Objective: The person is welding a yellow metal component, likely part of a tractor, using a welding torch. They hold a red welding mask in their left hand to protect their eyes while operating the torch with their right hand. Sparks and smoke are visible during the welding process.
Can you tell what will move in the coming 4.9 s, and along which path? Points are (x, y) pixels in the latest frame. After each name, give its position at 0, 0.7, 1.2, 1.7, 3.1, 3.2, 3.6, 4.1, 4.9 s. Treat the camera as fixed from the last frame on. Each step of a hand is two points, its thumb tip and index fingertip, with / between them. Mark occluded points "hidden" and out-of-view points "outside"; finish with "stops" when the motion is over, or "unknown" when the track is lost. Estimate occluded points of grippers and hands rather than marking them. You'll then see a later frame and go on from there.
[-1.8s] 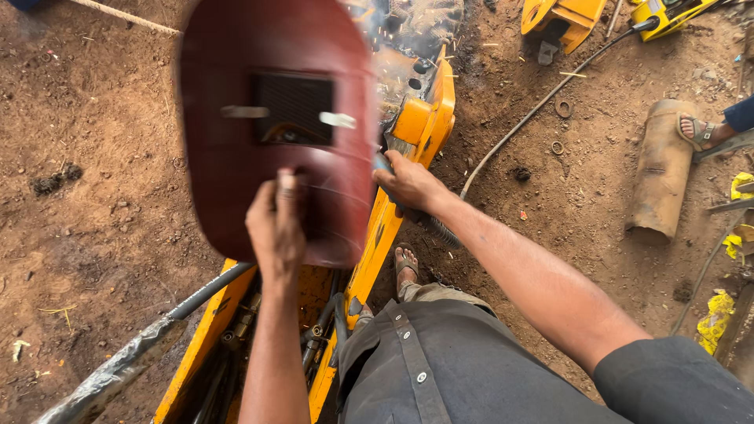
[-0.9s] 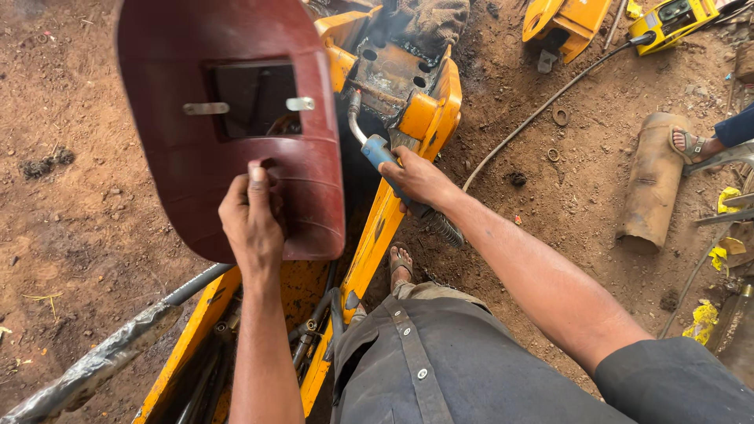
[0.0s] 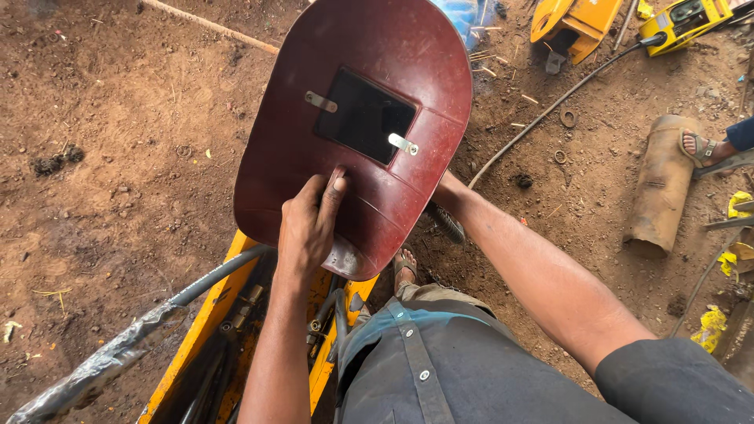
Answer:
red handheld welding mask: (356, 134) (209, 122) (247, 121) (350, 131) (212, 136) (213, 138) (193, 131) (176, 185) (153, 242)
welding torch with blue handle: (447, 223) (385, 155) (385, 146) (450, 219) (384, 172) (381, 176) (389, 211) (468, 215) (498, 178)
left hand: (340, 180)/(335, 193) (237, 156)/(262, 176) (263, 158)/(283, 178) (335, 171)/(332, 184) (234, 173)/(260, 191) (237, 173)/(263, 192) (223, 173)/(251, 190) (209, 219)/(238, 219) (192, 274)/(235, 270)
right hand: (400, 169)/(395, 164) (390, 168)/(396, 156) (393, 162)/(399, 154) (395, 164)/(393, 148) (390, 187)/(395, 170) (390, 190)/(396, 173) (404, 227)/(399, 202) (505, 250)/(468, 203) (547, 177)/(483, 183)

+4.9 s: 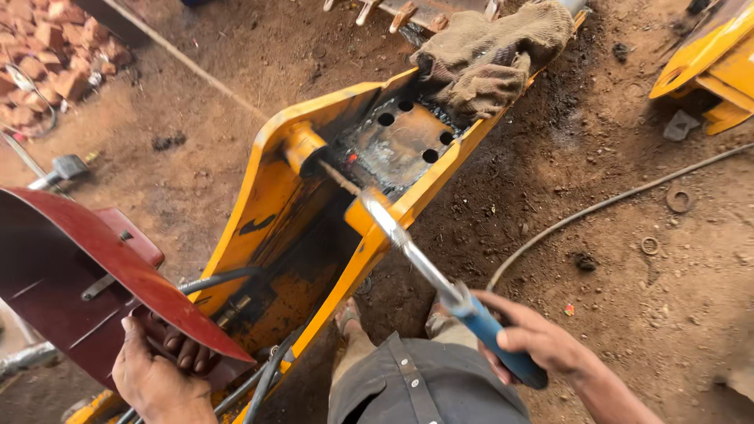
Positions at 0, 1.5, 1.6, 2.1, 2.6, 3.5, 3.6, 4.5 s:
red handheld welding mask: (100, 289) (211, 206) (218, 206) (234, 203) (301, 230) (323, 246) (315, 235) (308, 217)
welding torch with blue handle: (464, 306) (368, 274) (370, 274) (378, 271) hidden hidden hidden hidden
left hand: (121, 319)/(161, 321) (216, 249)/(234, 269) (223, 246)/(241, 268) (232, 245)/(253, 263) (274, 264)/(291, 267) (293, 274)/(308, 279) (286, 265)/(302, 271) (281, 250)/(301, 256)
right hand: (501, 338)/(461, 299) (357, 296)/(389, 277) (359, 297)/(391, 278) (364, 292)/(398, 276) (376, 293)/(392, 273) (406, 291)/(416, 280) (396, 290)/(410, 275) (395, 287)/(406, 272)

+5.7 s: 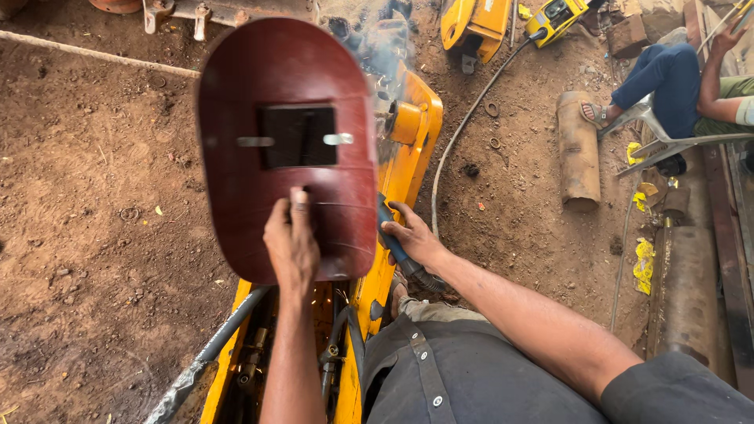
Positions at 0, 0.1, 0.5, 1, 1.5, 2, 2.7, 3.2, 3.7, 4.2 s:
red handheld welding mask: (290, 151) (264, 151) (274, 156) (358, 169) (350, 165) (334, 157) (257, 151) (350, 164) (357, 167) (319, 151)
welding torch with blue handle: (384, 212) (375, 208) (380, 202) hidden hidden hidden (380, 202) (387, 220) (394, 237) (401, 255)
left hand: (298, 191)/(308, 215) (281, 191)/(296, 215) (286, 195)/(296, 220) (352, 203)/(347, 212) (344, 201)/(340, 216) (330, 198)/(327, 223) (274, 194)/(295, 213) (344, 203)/(340, 217) (350, 205)/(346, 219) (319, 192)/(318, 210)
right hand: (386, 226)/(389, 205) (382, 223)/(386, 203) (386, 217)/(388, 204) (393, 222)/(388, 220) (390, 218)/(382, 213) (387, 210)/(378, 209) (388, 217)/(389, 205) (391, 224)/(387, 217) (395, 221)/(388, 223) (386, 216)/(384, 204)

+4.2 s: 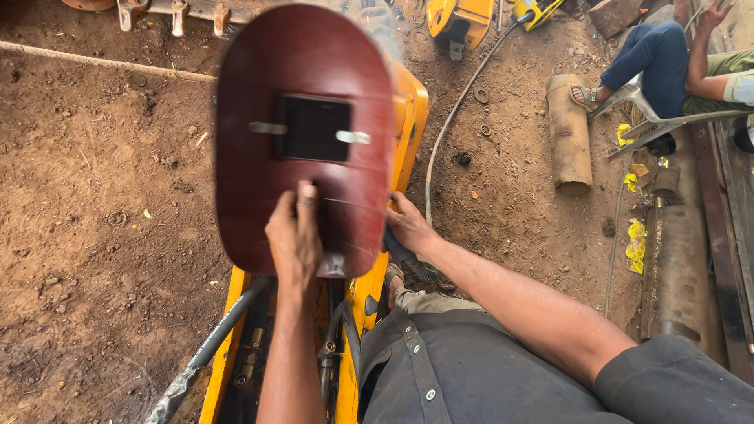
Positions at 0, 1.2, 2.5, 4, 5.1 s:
red handheld welding mask: (305, 141) (342, 153) (259, 143) (262, 145) (333, 151)
welding torch with blue handle: (395, 245) hidden (373, 183) (372, 190) hidden
left hand: (307, 184)/(307, 202) (337, 190)/(334, 207) (274, 184)/(288, 203) (279, 186)/(291, 211) (327, 191)/(328, 205)

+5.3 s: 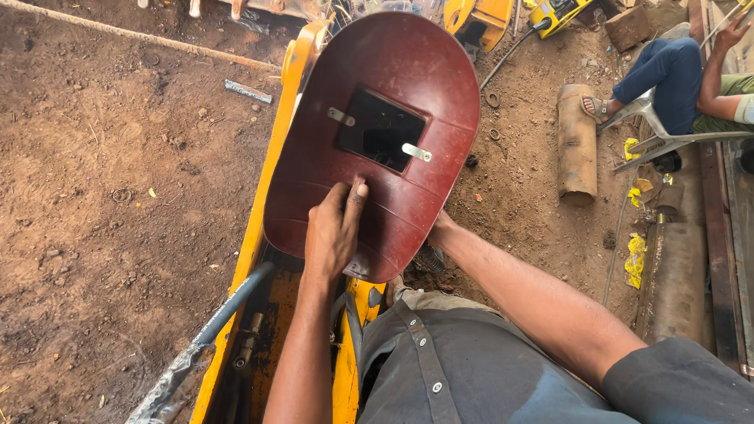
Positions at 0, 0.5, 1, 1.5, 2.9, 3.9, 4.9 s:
red handheld welding mask: (371, 146) (365, 143) (330, 132) (258, 130) (362, 144) (278, 135) (338, 150)
welding torch with blue handle: hidden hidden (416, 237) (389, 178) hidden (395, 177) (433, 247)
left hand: (363, 184)/(357, 196) (358, 183)/(352, 195) (327, 172)/(325, 194) (278, 169)/(293, 193) (353, 185)/(351, 200) (294, 174)/(309, 197) (340, 187)/(338, 210)
right hand: (403, 196)/(394, 200) (406, 195)/(398, 202) (392, 187)/(383, 183) (397, 192)/(398, 181) (408, 188)/(398, 198) (404, 190)/(403, 183) (390, 174)/(379, 158)

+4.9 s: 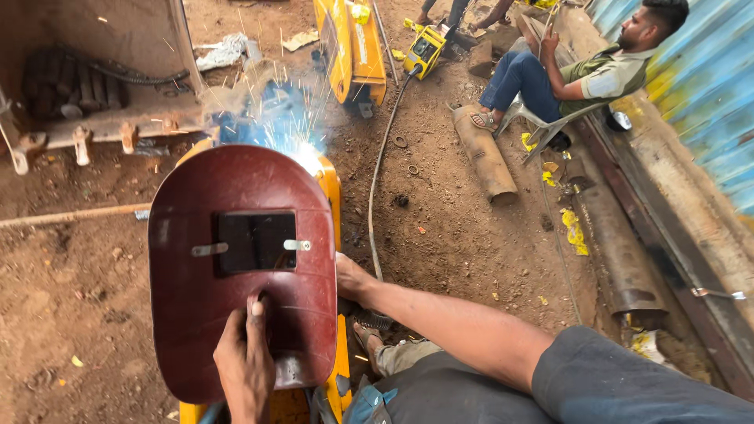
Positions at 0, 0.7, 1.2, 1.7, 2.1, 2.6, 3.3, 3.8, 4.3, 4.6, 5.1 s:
red handheld welding mask: (244, 269) (145, 382) outside outside outside outside (104, 356) (115, 346) (178, 306) (281, 281) (294, 280)
welding torch with blue handle: (372, 318) (258, 316) (341, 334) (351, 352) (364, 306) (309, 327) (344, 300) (347, 283) (339, 270) (418, 329) (427, 324)
right hand: (306, 267)/(293, 254) (345, 356)/(326, 331) (369, 347)/(345, 316) (381, 358)/(351, 330) (431, 326)/(358, 300) (351, 341)/(317, 313) (359, 317)/(355, 292) (359, 294)/(358, 282) (351, 276)/(351, 267) (364, 272)/(356, 275) (375, 268)/(370, 276)

